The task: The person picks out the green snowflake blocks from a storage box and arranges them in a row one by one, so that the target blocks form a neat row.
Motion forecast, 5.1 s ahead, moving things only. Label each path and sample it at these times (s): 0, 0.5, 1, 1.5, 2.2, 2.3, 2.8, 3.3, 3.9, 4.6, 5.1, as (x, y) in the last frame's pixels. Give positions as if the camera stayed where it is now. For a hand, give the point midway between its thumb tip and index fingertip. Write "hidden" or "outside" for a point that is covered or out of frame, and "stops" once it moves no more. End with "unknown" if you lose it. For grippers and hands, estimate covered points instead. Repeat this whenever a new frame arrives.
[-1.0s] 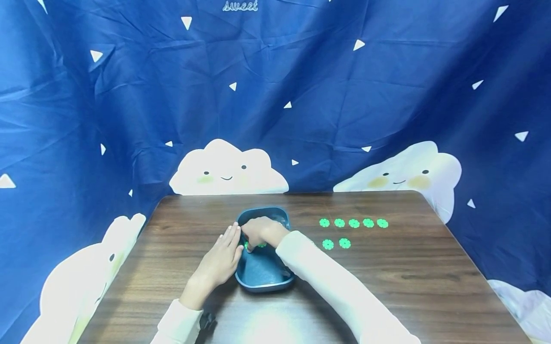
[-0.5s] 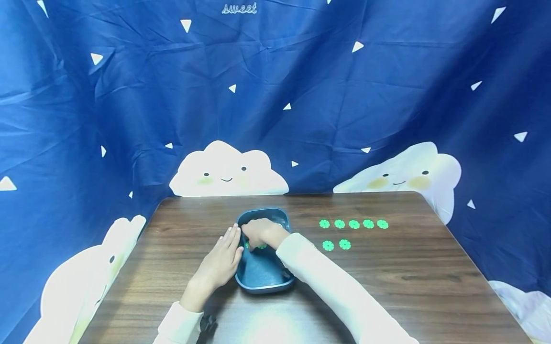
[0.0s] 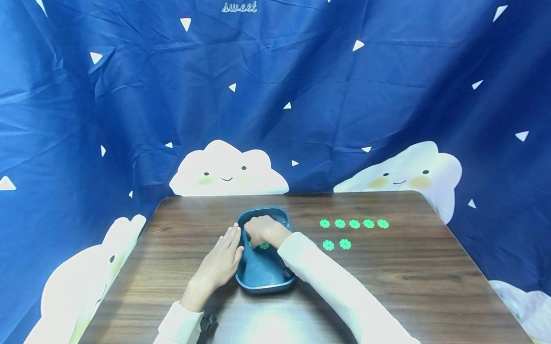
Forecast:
green snowflake block: (250, 242) (247, 238) (245, 237) (250, 235) (269, 224) (272, 222) (294, 217) (320, 213) (353, 214) (370, 232) (363, 242)
right hand: (258, 243) (253, 238) (250, 235) (256, 235) (273, 227) (277, 225) (300, 217) (324, 215) (357, 216) (375, 234) (369, 243)

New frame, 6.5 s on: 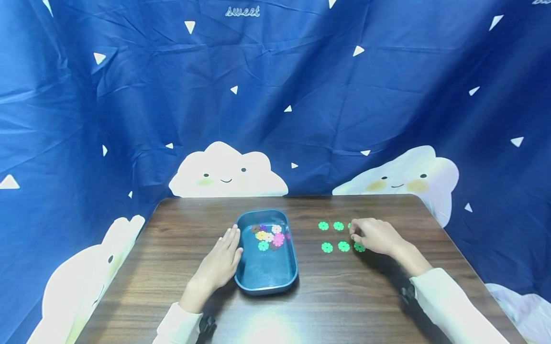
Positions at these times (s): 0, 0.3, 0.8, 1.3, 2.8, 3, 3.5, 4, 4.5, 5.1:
right hand: (357, 236) (340, 227) (300, 219) (273, 220) (262, 231) (264, 230) (262, 233) (265, 235) (263, 233) (268, 225)

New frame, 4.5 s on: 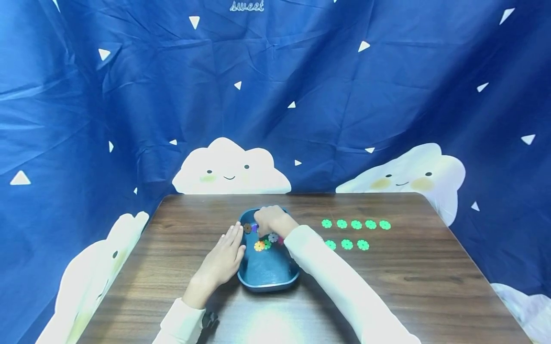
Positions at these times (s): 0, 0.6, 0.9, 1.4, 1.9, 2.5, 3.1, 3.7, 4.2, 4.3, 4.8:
green snowflake block: hidden (263, 224) (272, 218) (299, 213) (331, 211) (365, 219) (381, 234) (377, 242) stops
right hand: (266, 231) (271, 223) (279, 220) (305, 215) (337, 212) (370, 219) (387, 234) (382, 242) (381, 243) (381, 243) (370, 225)

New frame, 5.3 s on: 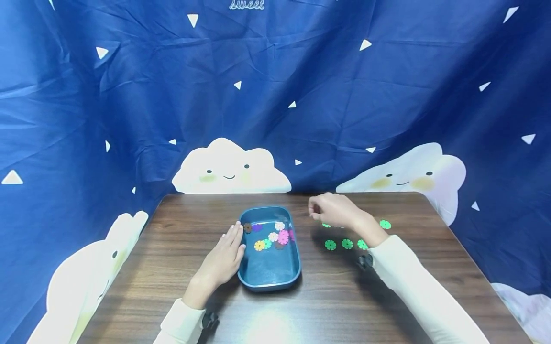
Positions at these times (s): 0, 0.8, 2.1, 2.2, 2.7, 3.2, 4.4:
green snowflake block: (267, 245) (267, 245) (267, 245) hidden hidden hidden (290, 219)
right hand: (319, 215) (268, 228) (272, 242) (271, 241) (267, 240) (264, 236) (295, 220)

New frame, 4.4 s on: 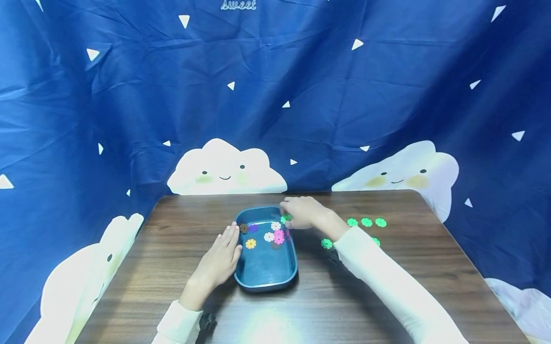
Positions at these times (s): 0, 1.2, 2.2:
green snowflake block: (286, 219) (370, 214) (395, 240)
right hand: (291, 219) (376, 215) (400, 241)

